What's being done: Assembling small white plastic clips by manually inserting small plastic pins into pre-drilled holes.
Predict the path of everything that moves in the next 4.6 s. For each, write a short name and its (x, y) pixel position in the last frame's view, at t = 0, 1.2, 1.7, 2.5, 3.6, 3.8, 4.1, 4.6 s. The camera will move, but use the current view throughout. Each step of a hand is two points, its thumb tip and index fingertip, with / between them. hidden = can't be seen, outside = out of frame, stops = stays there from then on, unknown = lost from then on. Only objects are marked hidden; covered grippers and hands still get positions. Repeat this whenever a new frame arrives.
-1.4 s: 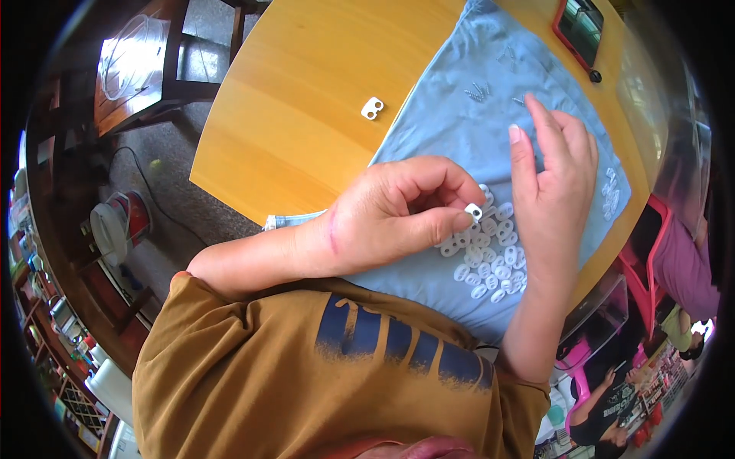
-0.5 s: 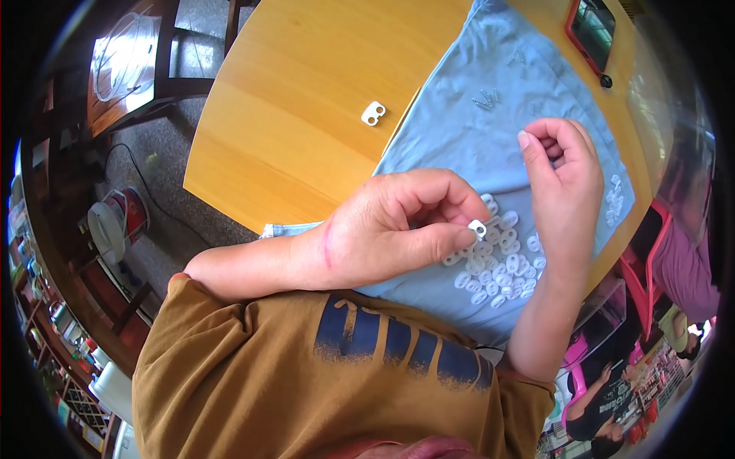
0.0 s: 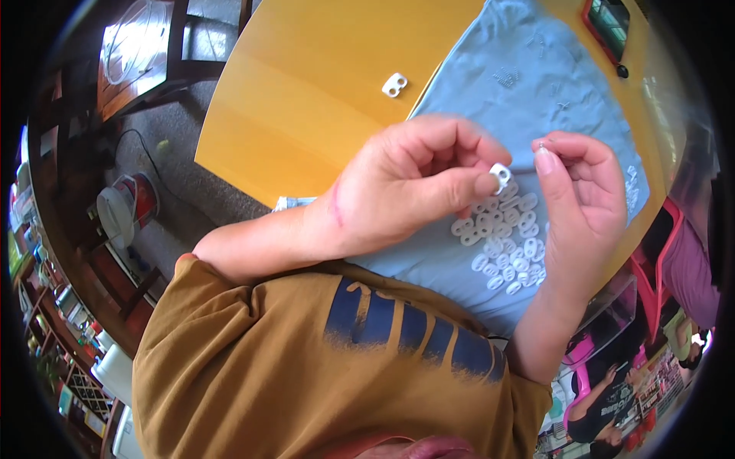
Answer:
white two-hole plastic insert: (500, 176) (502, 181) (503, 182) (498, 174) (496, 171) (499, 179) (509, 197) (501, 184)
small metal spring pin: (541, 146) (509, 189) (507, 189) hidden (511, 173) (513, 185) (516, 204) (510, 198)
white oval clip housing: hidden hidden hidden hidden (537, 192) (536, 195) (536, 199) (524, 205)
left hand: (492, 188)/(504, 167) (486, 189)/(501, 163) (488, 198)/(501, 171) (495, 189)/(499, 167) (483, 164)/(487, 156) (487, 174)/(490, 168) (486, 187)/(493, 178) (494, 199)/(506, 175)
right hand: (546, 152)/(559, 140) (515, 198)/(537, 172) (512, 198)/(535, 174) (510, 182)/(510, 179) (540, 203)/(542, 173) (546, 202)/(541, 173) (545, 210)/(538, 172) (533, 212)/(537, 183)

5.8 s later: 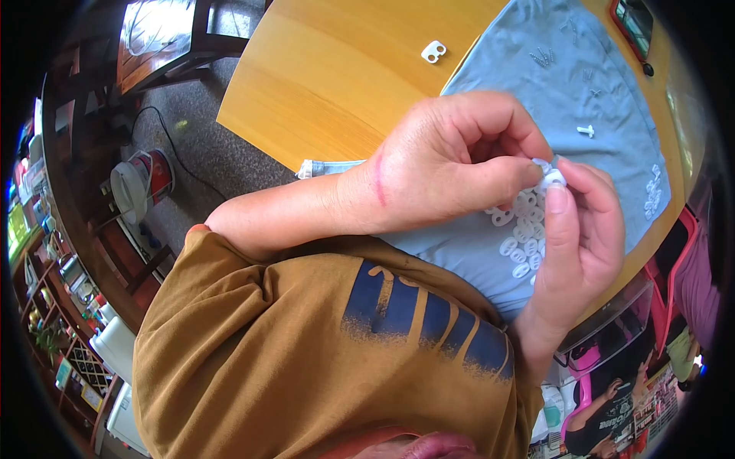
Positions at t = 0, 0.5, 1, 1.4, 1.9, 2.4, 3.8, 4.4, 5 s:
white two-hole plastic insert: (542, 168) (549, 174) (549, 179) (549, 183) (555, 208) (555, 216) (552, 188) hidden hidden
white oval clip housing: (554, 180) (562, 184) (561, 183) (563, 183) (570, 205) (565, 218) (557, 199) hidden hidden
left hand: (531, 175)/(537, 161) (540, 185)/(548, 164) (537, 188)/(549, 169) (533, 190)/(560, 149) (529, 210)/(564, 172) (526, 226)/(560, 197) (535, 190)/(551, 171) unknown
right hand: (553, 191)/(563, 164) (568, 194)/(575, 164) (564, 192)/(569, 160) (551, 198)/(576, 148) (563, 222)/(582, 155) (563, 245)/(577, 171) (542, 205)/(575, 155) (439, 288)/(443, 264) (435, 283)/(432, 275)

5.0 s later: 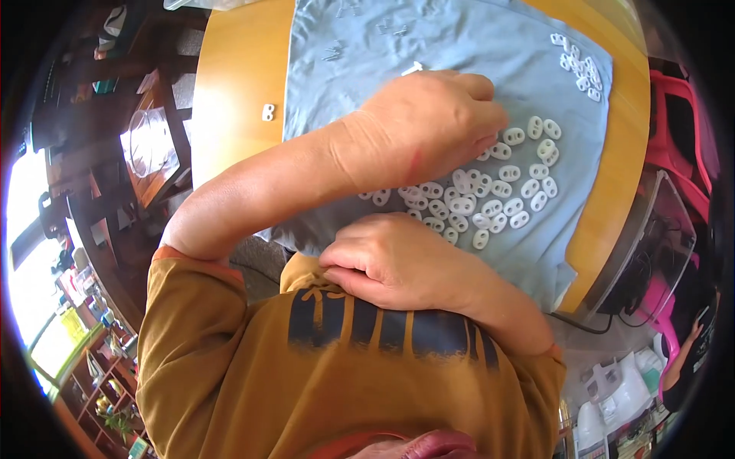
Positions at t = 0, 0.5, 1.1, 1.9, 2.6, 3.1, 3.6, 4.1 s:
white two-hole plastic insert: hidden hidden hidden hidden (380, 132) (348, 153) (323, 131) (326, 139)
left hand: (480, 138)/(493, 125) (527, 97)/(535, 85) (541, 82)/(550, 78) (546, 82)/(546, 78) (360, 144)/(364, 124) (345, 171)/(352, 145) (321, 146)/(319, 133) (319, 149)/(319, 137)
right hand: (340, 274)/(343, 268) (338, 270)/(338, 262) (333, 273)/(338, 266) (342, 266)/(334, 256) (392, 151)/(383, 134) (374, 163)/(368, 160) (372, 92)/(380, 90) (425, 31)/(420, 18)

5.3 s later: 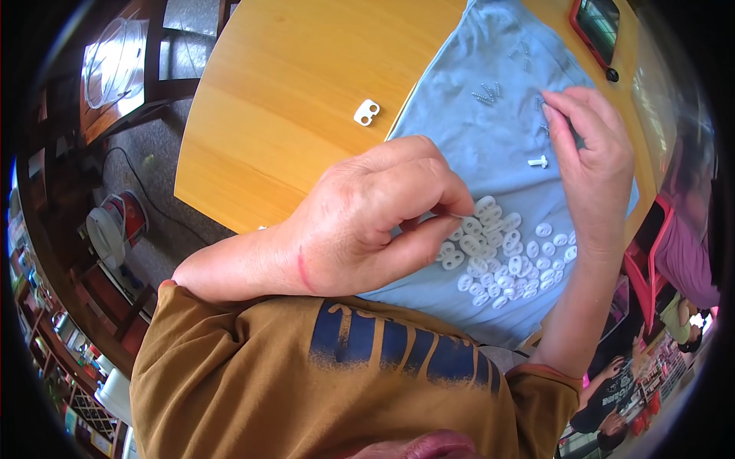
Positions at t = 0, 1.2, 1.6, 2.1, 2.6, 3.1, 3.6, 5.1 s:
white two-hole plastic insert: hidden (472, 196) (472, 194) (469, 192) (472, 196) (474, 200) (474, 202) (475, 217)
left hand: (440, 220)/(458, 211) (465, 203)/(479, 183) (464, 201)/(478, 181) (460, 198)/(476, 180) (459, 206)/(471, 190) (461, 207)/(469, 197) (465, 208)/(469, 199) (462, 226)/(466, 214)
right hand: (558, 113)/(559, 100) (498, 211)/(517, 176) (494, 209)/(514, 170) (493, 205)/(512, 171) (488, 211)/(507, 181) (493, 216)/(511, 199) (494, 219)/(514, 199) (491, 227)/(510, 212)

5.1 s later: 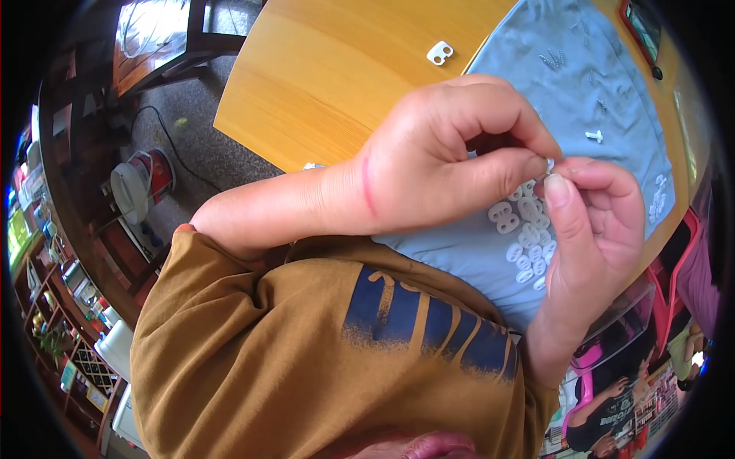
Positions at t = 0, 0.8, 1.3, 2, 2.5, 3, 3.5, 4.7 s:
white two-hole plastic insert: (548, 165) (547, 154) (544, 159) (543, 163) (544, 161) (549, 168) hidden (540, 150)
left hand: (535, 173)/(538, 162) (541, 159)/(544, 151) (542, 163)/(536, 156) (544, 162)/(539, 157) (541, 159)/(539, 155) (531, 174)/(536, 159) (527, 168)/(534, 159) (528, 158)/(526, 149)
right hand: (559, 182)/(577, 169) (565, 170)/(580, 160) (552, 185)/(574, 180) (555, 191)/(580, 164) (556, 186)/(573, 161) (553, 185)/(568, 167) (554, 183)/(563, 160) (554, 162)/(562, 147)

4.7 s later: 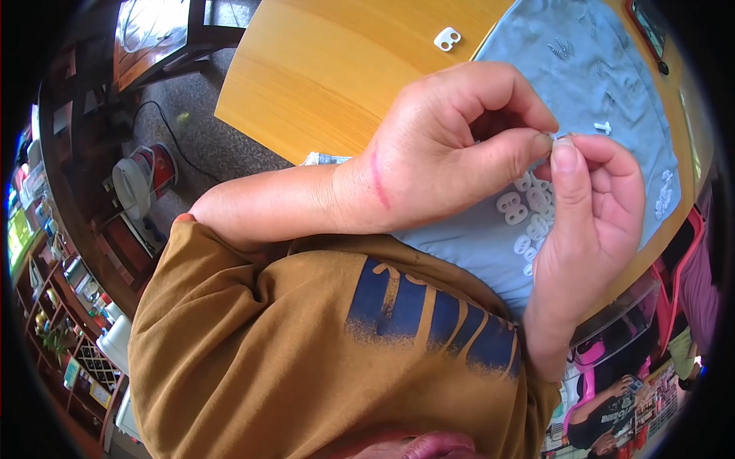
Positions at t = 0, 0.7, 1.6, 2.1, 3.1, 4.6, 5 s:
white two-hole plastic insert: (552, 139) (553, 151) (560, 157) (556, 158) (530, 132) (570, 202) (598, 249)
small metal spring pin: hidden (561, 159) (571, 163) (566, 162) (544, 139) (582, 209) (610, 257)
white oval clip housing: hidden hidden hidden hidden hidden (633, 272) (600, 252)
left hand: (540, 148)/(538, 138) (551, 151)/(546, 145) (552, 152)/(555, 150) (546, 153)/(551, 152) (517, 123)/(530, 113) (564, 188)/(573, 183) (590, 235)/(598, 231)
right hand: (566, 152)/(574, 137) (567, 163)/(568, 144) (589, 164)/(567, 151) (576, 165)/(567, 158) (654, 207)/(656, 193) (646, 280)/(643, 258) (614, 265)/(609, 229)

